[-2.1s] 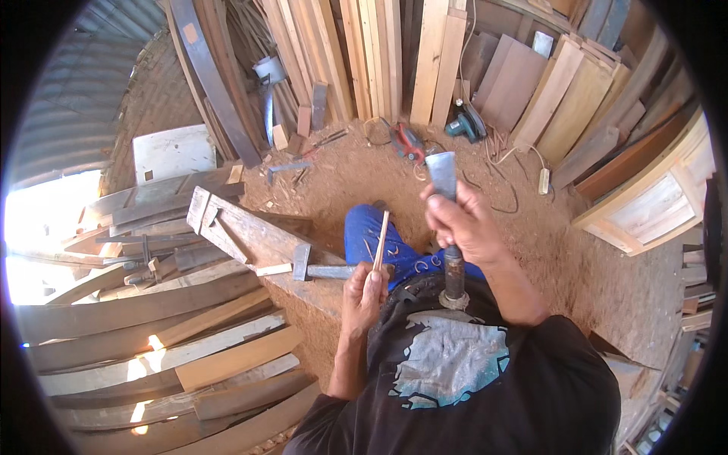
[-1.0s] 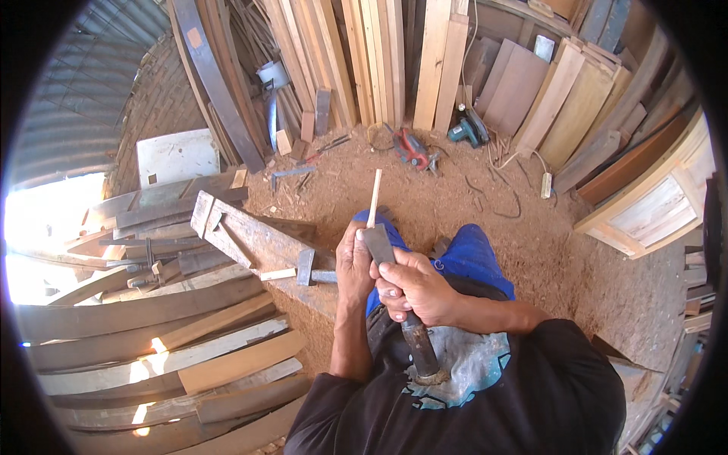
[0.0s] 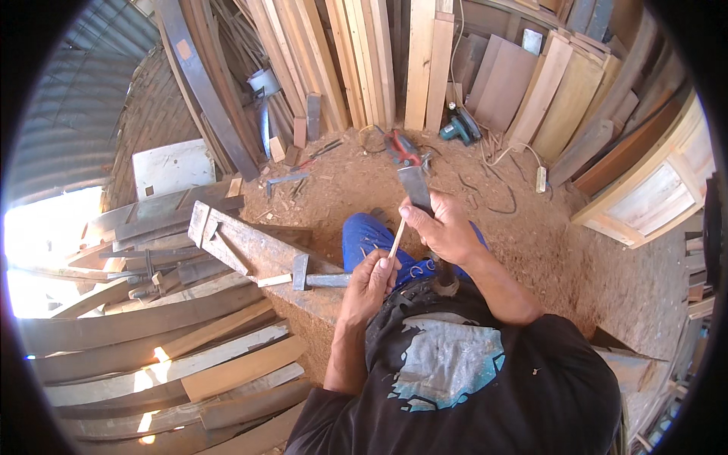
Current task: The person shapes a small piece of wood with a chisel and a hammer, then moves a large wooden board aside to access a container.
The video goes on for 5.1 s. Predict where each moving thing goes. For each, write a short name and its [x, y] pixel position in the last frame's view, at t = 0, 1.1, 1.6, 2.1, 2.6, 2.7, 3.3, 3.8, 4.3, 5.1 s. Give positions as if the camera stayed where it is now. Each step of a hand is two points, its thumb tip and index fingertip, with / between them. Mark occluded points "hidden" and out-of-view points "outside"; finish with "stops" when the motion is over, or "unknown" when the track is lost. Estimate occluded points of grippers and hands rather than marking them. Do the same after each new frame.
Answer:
wide chisel with dark handle: [430, 230] [473, 228] [445, 241] [442, 252] [485, 246] [508, 216] [477, 245] [486, 249] [403, 233] [266, 281]
thin whittled wooden peg: [397, 240] [387, 279] [378, 244] [390, 275] [350, 327] stops
left hand: [385, 257]/[398, 269] [375, 294]/[373, 294] [363, 259]/[351, 250] [364, 275]/[362, 267] [343, 256]/[339, 246] [329, 260]/[327, 253] [353, 270]/[353, 266] [291, 296]/[278, 292] [346, 282]/[320, 249] [276, 278]/[266, 276]
right hand: [406, 207]/[404, 210] [468, 194]/[458, 200] [419, 227]/[423, 235] [425, 264]/[428, 272] [461, 236]/[465, 242] [485, 193]/[491, 197] [466, 244]/[475, 241] [471, 232]/[477, 227] [380, 207]/[375, 208] [349, 292]/[348, 272]

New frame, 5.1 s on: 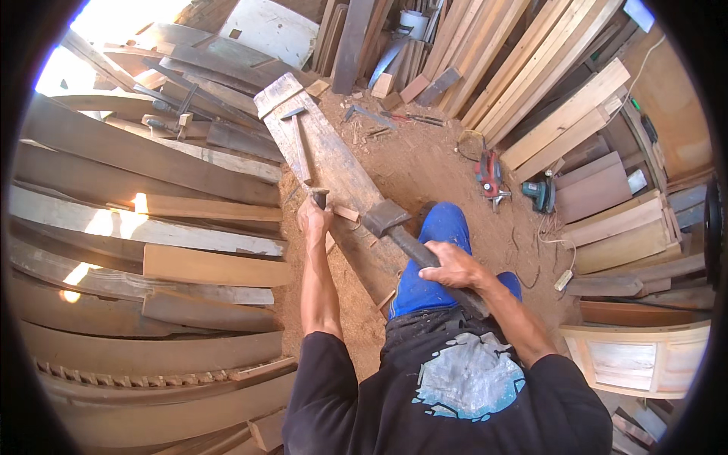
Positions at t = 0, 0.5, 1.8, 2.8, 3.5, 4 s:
wide chisel with dark handle: [318, 198] [326, 200] [330, 197] [313, 217] [423, 254] [381, 231]
heavy square-headed hammer: [419, 250] [538, 167] [612, 216] [399, 233] [371, 210] [371, 210]
left hand: [332, 202]/[322, 193] [336, 197]/[330, 198] [345, 186]/[339, 185] [327, 204]/[323, 207] [399, 259]/[382, 235] [357, 230]/[350, 224]
right hand: [425, 274]/[429, 253] [501, 233]/[512, 190] [595, 209]/[597, 174] [379, 234]/[390, 237] [412, 249]/[417, 252] [373, 222]/[381, 228]

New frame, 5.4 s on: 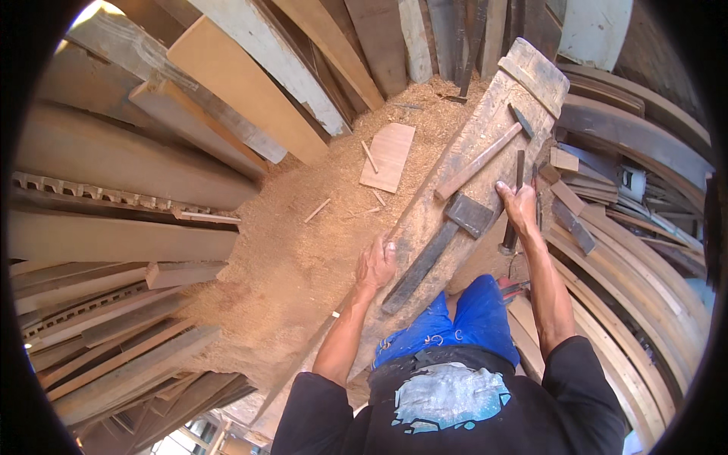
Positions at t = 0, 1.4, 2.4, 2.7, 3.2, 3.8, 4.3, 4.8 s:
wide chisel with dark handle: [515, 205] [511, 199] [628, 269] [632, 255] [636, 155] [677, 148] [681, 157] [682, 153]
pale rectangular wooden board: [388, 157] [389, 142] [662, 212] [670, 211] [667, 231] [670, 197] [677, 193] [677, 193]
left hand: [391, 245]/[387, 237] [371, 171]/[363, 165] [621, 188]/[608, 188] [639, 204]/[634, 216] [651, 156]/[639, 134] [682, 157]/[686, 131] stops
right hand: [500, 184]/[508, 197] [494, 196]/[503, 202] [640, 241]/[627, 224] [643, 236]/[634, 216] [642, 236]/[639, 235] [654, 188]/[648, 190] [644, 168]/[640, 165] [629, 178]/[623, 181]

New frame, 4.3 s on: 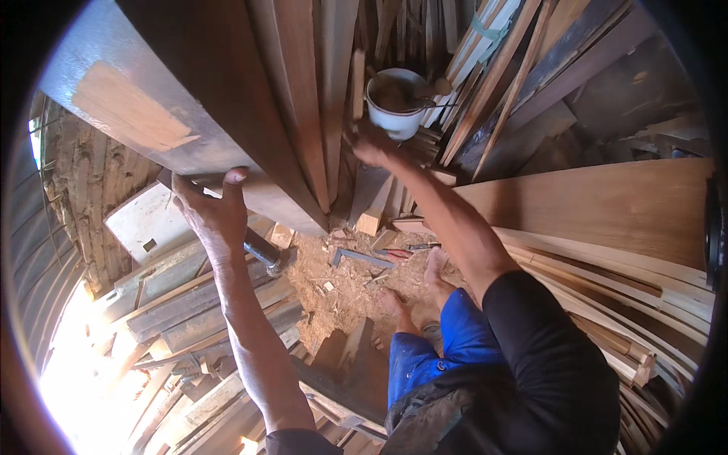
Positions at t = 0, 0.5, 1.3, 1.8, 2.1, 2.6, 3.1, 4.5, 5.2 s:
wide chisel with dark handle: [237, 231] [227, 235] [223, 230] [230, 218] [228, 229] [232, 228] [341, 371] [343, 404] [341, 403]
thin split wooden stick: [360, 398] [360, 398] [360, 398] [360, 398] [360, 398] [360, 398] [360, 398] [360, 398] [345, 371]
pale rectangular wooden board: [358, 85] [358, 85] [351, 118] [370, 69] [352, 85] hidden hidden hidden hidden
left hand: [243, 166]/[186, 164] [246, 169]/[185, 166] [236, 167]/[176, 173] [233, 158]/[186, 156] [232, 171]/[177, 171] [246, 166]/[184, 167] [333, 359]/[310, 343] [375, 393]/[374, 391] [355, 368]/[355, 366]
right hand: [347, 139]/[348, 137] [373, 169]/[384, 170] [358, 102]/[364, 101] [389, 65]/[392, 63] [350, 52]/[347, 60] [386, 200]/[384, 207] [357, 392]/[345, 358] [345, 402]/[349, 403] [346, 405]/[349, 406]

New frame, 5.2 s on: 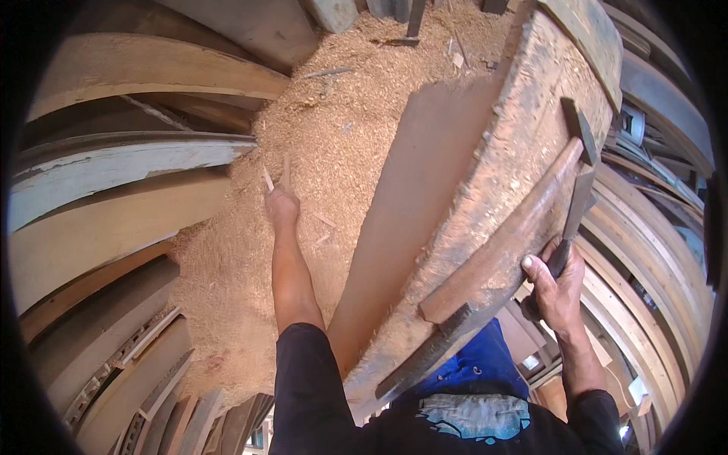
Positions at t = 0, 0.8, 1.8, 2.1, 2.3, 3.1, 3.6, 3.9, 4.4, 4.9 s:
wide chisel with dark handle: [562, 245] [529, 300] [490, 407] [477, 434] outside outside outside outside outside outside
small flat wooden strip: [286, 174] [431, 340] [477, 415] [452, 439] outside outside outside outside outside outside
thin split wooden stick: [268, 180] [418, 342] [376, 369] [391, 435] stops
left hand: [290, 190]/[285, 188] [431, 364]/[427, 357] [368, 383]/[363, 376] [435, 445]/[442, 426] outside/[440, 454] outside outside outside outside outside
right hand: [527, 258]/[545, 265] [515, 330]/[512, 293] [502, 404]/[500, 399] [478, 436]/[479, 431] outside/[462, 453] outside outside outside outside outside

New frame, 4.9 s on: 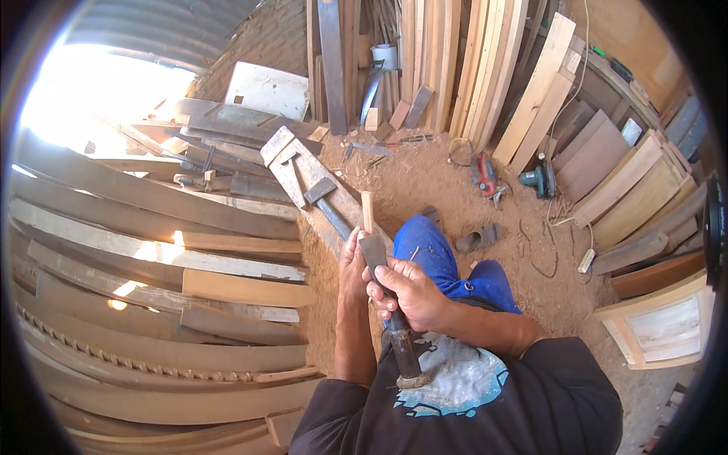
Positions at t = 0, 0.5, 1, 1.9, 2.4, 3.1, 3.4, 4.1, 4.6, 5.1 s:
wide chisel with dark handle: [392, 309] [405, 317] [389, 314] [429, 262] [397, 311] [395, 312] [420, 310] [442, 265] [409, 315] [405, 307]
small flat wooden strip: [367, 214] [385, 237] [367, 219] [410, 266] [384, 221] [377, 218] [388, 259] [412, 256] [401, 228] [385, 214]
left hand: [361, 238]/[371, 230] [381, 271]/[391, 278] [355, 239]/[370, 247] [399, 269]/[417, 287] [369, 242]/[387, 247] [362, 239]/[380, 248] [388, 280]/[398, 288] [395, 269]/[412, 281] [390, 260]/[401, 266] [375, 243]/[391, 246]
right hand: [378, 267]/[370, 278] [404, 278]/[396, 290] [377, 268]/[371, 276] [410, 239]/[406, 241] [384, 272]/[378, 279] [382, 272]/[377, 281] [418, 276]/[410, 283] [428, 237]/[422, 237] [402, 278]/[394, 288] [397, 268]/[389, 273]

